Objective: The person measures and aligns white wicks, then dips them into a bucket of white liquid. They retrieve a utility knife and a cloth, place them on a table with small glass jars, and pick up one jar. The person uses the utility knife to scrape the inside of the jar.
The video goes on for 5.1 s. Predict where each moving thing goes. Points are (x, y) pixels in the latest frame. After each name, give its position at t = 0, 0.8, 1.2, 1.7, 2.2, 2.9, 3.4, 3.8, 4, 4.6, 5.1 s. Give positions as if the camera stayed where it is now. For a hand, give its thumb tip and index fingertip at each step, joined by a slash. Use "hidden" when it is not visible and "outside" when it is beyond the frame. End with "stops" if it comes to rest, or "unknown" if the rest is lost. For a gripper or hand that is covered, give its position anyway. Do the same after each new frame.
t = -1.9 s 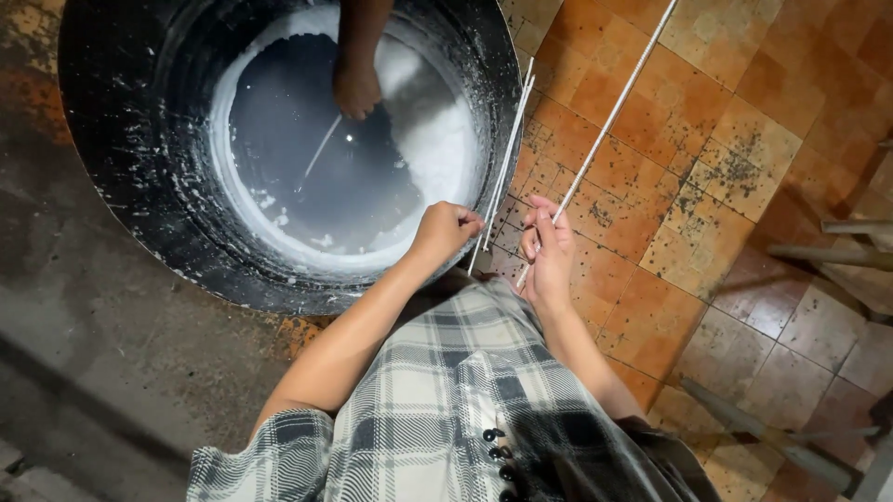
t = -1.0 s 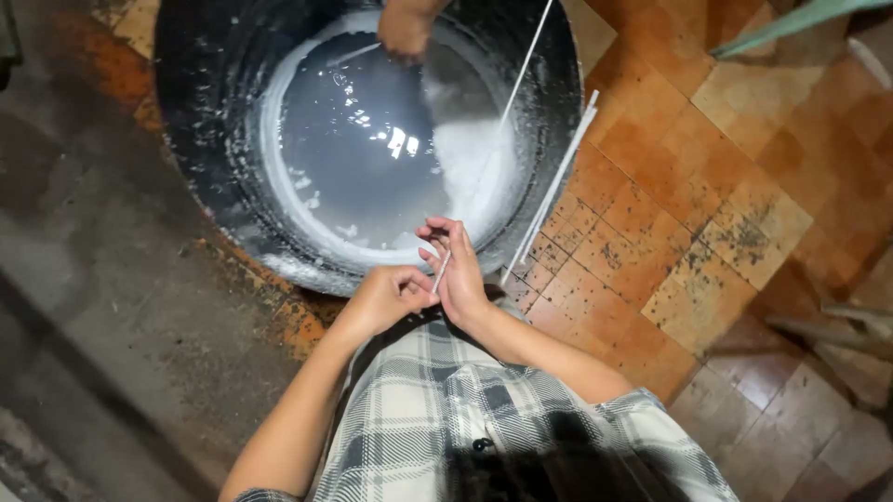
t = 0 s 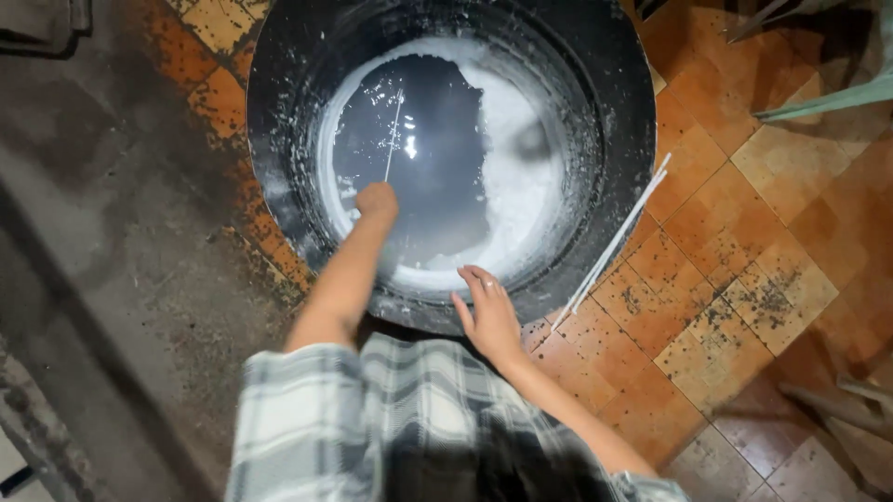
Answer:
long white wick: (393, 139) (405, 148) (426, 157) (470, 174) (557, 210) (602, 219) (562, 181) (486, 183) (448, 170) (426, 145) (427, 161)
left hand: (385, 199)/(383, 202) (403, 200)/(405, 200) (391, 130)/(393, 125) (482, 231)/(479, 229) (444, 232)/(447, 219) (436, 234)/(437, 231) (427, 226)/(423, 231) (413, 216)/(415, 215) (410, 208)/(409, 207) (406, 202)/(407, 198) (408, 199)/(409, 197)
right hand: (454, 298)/(459, 272) (449, 285)/(454, 269) (461, 249)/(468, 230) (476, 230)/(481, 242) (613, 199)/(585, 196) (711, 209)/(674, 205) (662, 200)/(690, 177) (480, 291)/(491, 265) (472, 291)/(479, 265) (465, 273)/(469, 256) (467, 272)/(466, 267)

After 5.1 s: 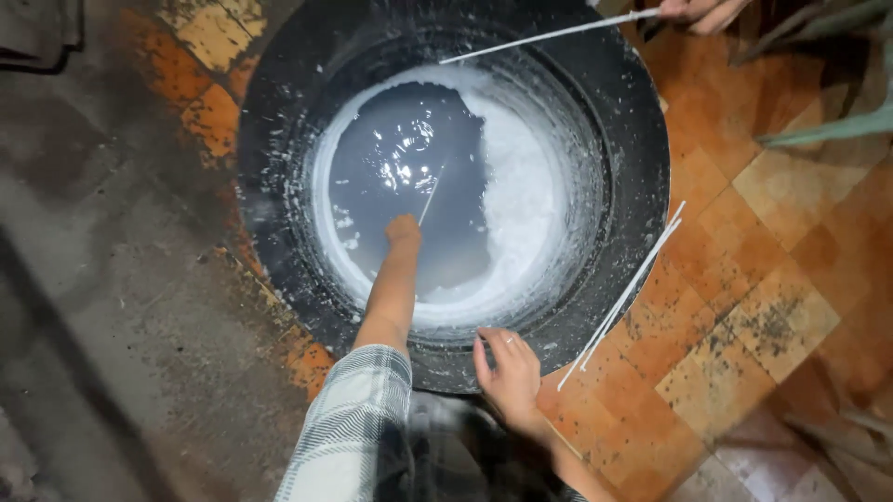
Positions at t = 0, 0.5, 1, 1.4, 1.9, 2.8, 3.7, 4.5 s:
long white wick: (431, 195) (428, 211) (405, 289) (568, 323) (618, 324) stops
left hand: (411, 233)/(411, 230) (399, 239)/(394, 235) (368, 310)/(366, 310) (503, 360)/(497, 358) (558, 374)/(561, 376) (404, 387)/(398, 389) (431, 372)/(417, 375) (423, 354)/(423, 361)
right hand: (478, 339)/(477, 332) (478, 359)/(479, 355) (479, 370)/(480, 364) (549, 408)/(541, 397) (628, 417)/(632, 409) (440, 440)/(441, 413) (442, 434)/(438, 415) (537, 400)/(540, 391)

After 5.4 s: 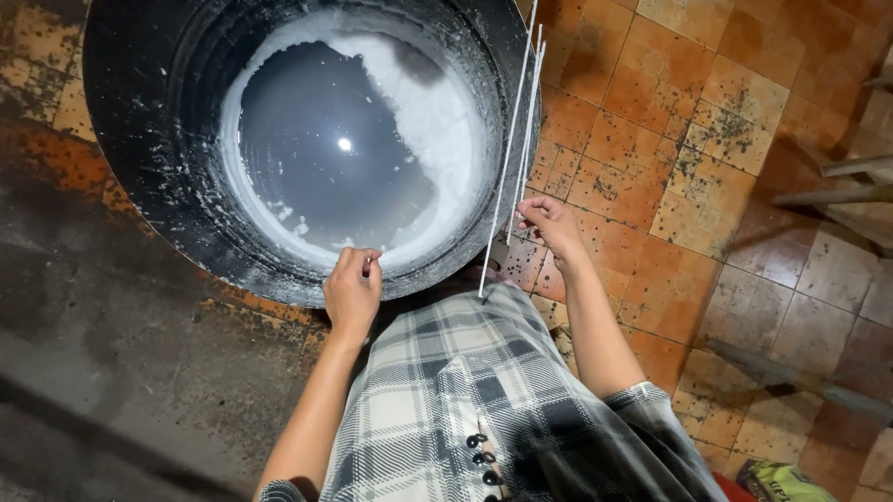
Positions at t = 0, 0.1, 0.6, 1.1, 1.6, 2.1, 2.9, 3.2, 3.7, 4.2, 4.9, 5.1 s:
short white wick: (533, 125) (533, 125) (539, 127) (535, 132) (538, 132) (538, 132) (538, 132) (538, 132) (540, 123) (569, 119) (593, 188) (589, 189)
left hand: (374, 265)/(378, 260) (374, 264)/(378, 260) (374, 264)/(379, 261) (375, 265)/(379, 261) (373, 266)/(376, 253) (383, 263)/(374, 263) (423, 243)/(420, 239) (505, 196)/(504, 193) (529, 170)/(531, 166) (566, 165)/(565, 158) (573, 221)/(575, 222) (567, 223)/(571, 223)
right hand: (521, 207)/(522, 204) (520, 207)/(522, 204) (528, 207)/(531, 203) (529, 208)/(529, 206) (499, 214)/(509, 215) (440, 273)/(442, 261) (519, 201)/(520, 190) (543, 192)/(556, 177) (532, 198)/(534, 197) (559, 205)/(553, 206) (623, 153)/(607, 149) (619, 155)/(602, 151)

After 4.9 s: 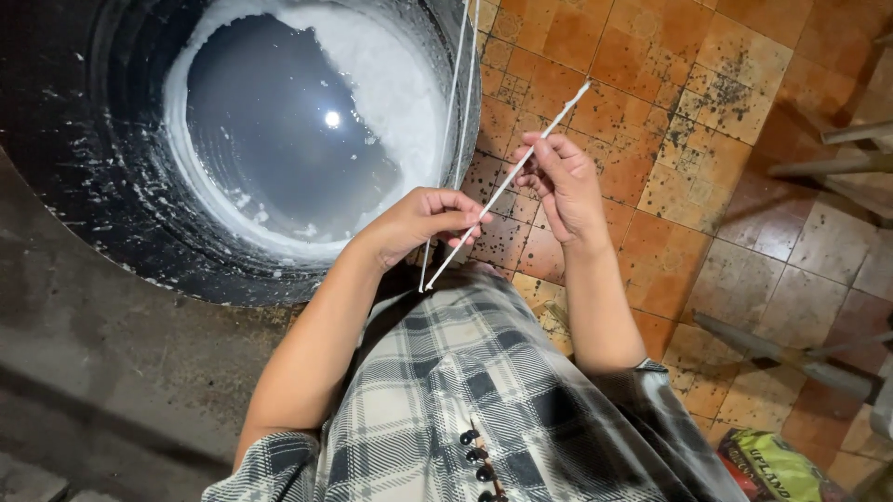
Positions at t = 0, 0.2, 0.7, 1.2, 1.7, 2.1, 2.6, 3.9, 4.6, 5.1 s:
short white wick: (508, 183) (505, 183) (484, 147) (475, 134) (476, 195) (466, 208) (477, 167) (471, 136) (469, 144) (469, 144)
left hand: (480, 221)/(486, 221) (476, 223)/(483, 222) (450, 201)/(454, 192) (434, 194)/(443, 187) (423, 120)/(421, 112) (431, 115)/(430, 118) (415, 122)/(422, 122) (395, 166)/(403, 162) (388, 188)/(376, 186) (365, 204)/(363, 185)
right hand: (540, 144)/(527, 139) (536, 145)/(523, 140) (497, 102)/(496, 104) (477, 90)/(483, 92) (467, 156)/(467, 144) (459, 183)/(457, 170) (480, 129)/(486, 121) (482, 89)/(487, 96) (512, 119)/(524, 118) (493, 135)/(490, 146)

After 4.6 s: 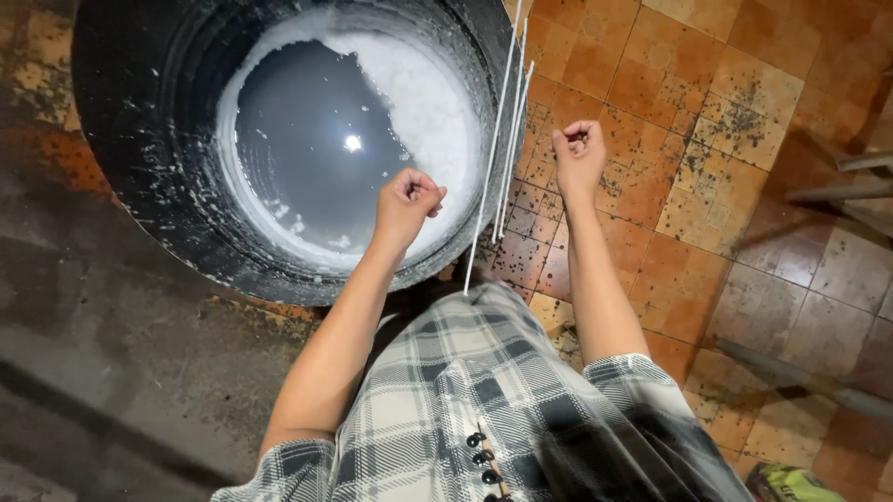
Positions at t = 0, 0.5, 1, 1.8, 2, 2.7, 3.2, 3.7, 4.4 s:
left hand: (444, 191)/(432, 190) (419, 208)/(417, 190) (413, 235)/(401, 235) (619, 266)/(621, 257) (535, 251)/(530, 249) (595, 131)/(580, 137) (716, 105)/(706, 111) outside outside
right hand: (557, 132)/(569, 131) (546, 143)/(542, 154) (642, 239)/(645, 230) (713, 367)/(708, 371) (740, 356)/(732, 362) (689, 311)/(685, 314) (827, 330)/(811, 328) outside outside

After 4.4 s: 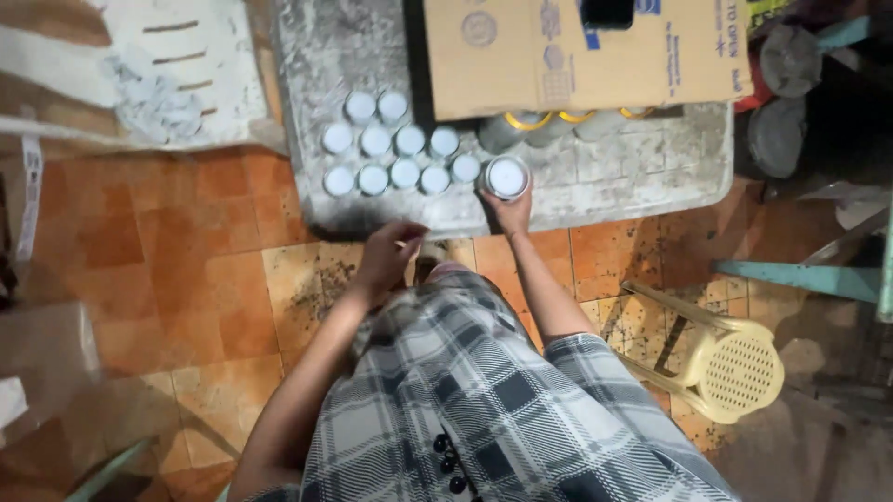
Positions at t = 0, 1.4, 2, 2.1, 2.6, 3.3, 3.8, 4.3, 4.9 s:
glass jar with white wax: (505, 179) (520, 194) (518, 197) (518, 197) (513, 176) (501, 163) stops
left hand: (420, 240)/(424, 228) (508, 182)/(516, 163) (509, 181)/(514, 168) (509, 179)/(514, 168) (458, 184)/(456, 182) (415, 235)/(416, 228) (408, 232)/(411, 225) (407, 231)/(410, 223) (395, 235)/(397, 227)
right hand: (479, 193)/(523, 167) (496, 203)/(535, 164) (494, 209)/(532, 168) (494, 210)/(531, 168) (490, 191)/(526, 165) (457, 183)/(459, 165) (454, 175)/(453, 165) (422, 189)/(420, 178) (419, 189)/(420, 180)

